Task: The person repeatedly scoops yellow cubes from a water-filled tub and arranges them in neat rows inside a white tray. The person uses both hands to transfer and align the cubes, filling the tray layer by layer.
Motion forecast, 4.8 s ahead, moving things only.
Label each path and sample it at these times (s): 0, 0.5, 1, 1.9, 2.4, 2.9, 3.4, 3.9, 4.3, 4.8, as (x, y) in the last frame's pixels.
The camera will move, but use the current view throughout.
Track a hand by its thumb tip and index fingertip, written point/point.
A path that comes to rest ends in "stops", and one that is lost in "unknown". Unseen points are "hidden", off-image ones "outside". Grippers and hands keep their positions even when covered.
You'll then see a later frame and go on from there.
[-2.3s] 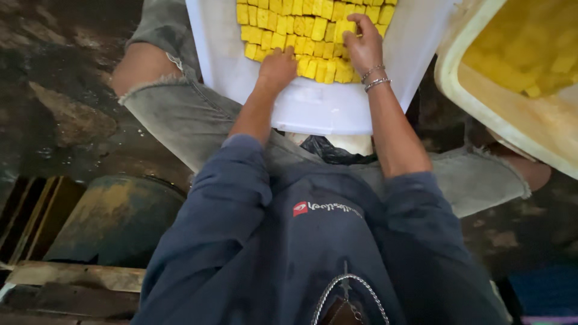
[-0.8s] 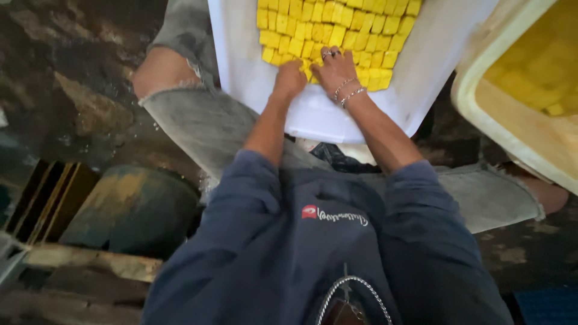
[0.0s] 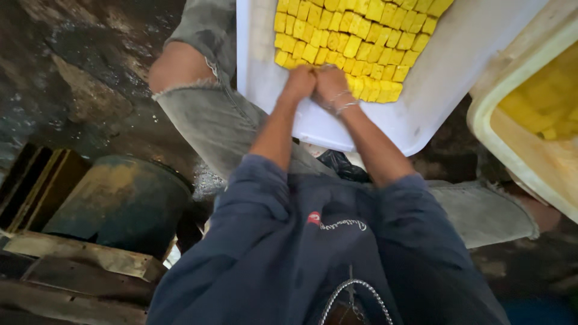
handful of yellow cubes: hidden hidden hidden hidden (537, 77) (569, 23) outside outside outside (341, 51)
left hand: (310, 73)/(313, 72) (319, 80)/(322, 68) (336, 84)/(339, 65) (488, 68)/(488, 57) (484, 73)/(489, 60) outside outside outside outside (329, 52)/(332, 24)
right hand: (318, 85)/(320, 78) (529, 168)/(540, 148) outside (498, 69)/(497, 65) (535, 85)/(539, 65) (559, 47)/outside outside outside (577, 132)/outside (330, 92)/(355, 61)

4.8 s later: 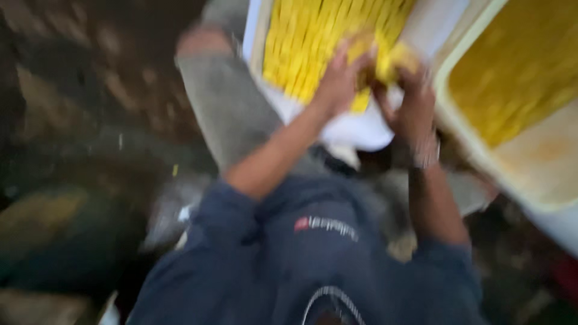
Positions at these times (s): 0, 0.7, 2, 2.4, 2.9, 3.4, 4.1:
handful of yellow cubes: (379, 56) (274, 41) hidden (277, 9) (341, 49) (353, 107) hidden
left hand: (367, 58)/(367, 42) (261, 26)/(264, 19) unknown
right hand: (370, 84)/(397, 57) (287, 79)/(301, 59) (270, 89)/(271, 66) (258, 98)/(257, 93) (342, 81)/(351, 56) (356, 112)/(358, 110) (464, 160)/(467, 149)

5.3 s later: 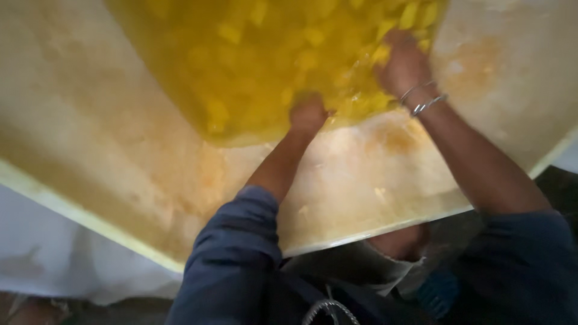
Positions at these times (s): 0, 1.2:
left hand: (333, 110)/(320, 98) (264, 41)/(265, 4)
right hand: (378, 70)/(388, 46) outside

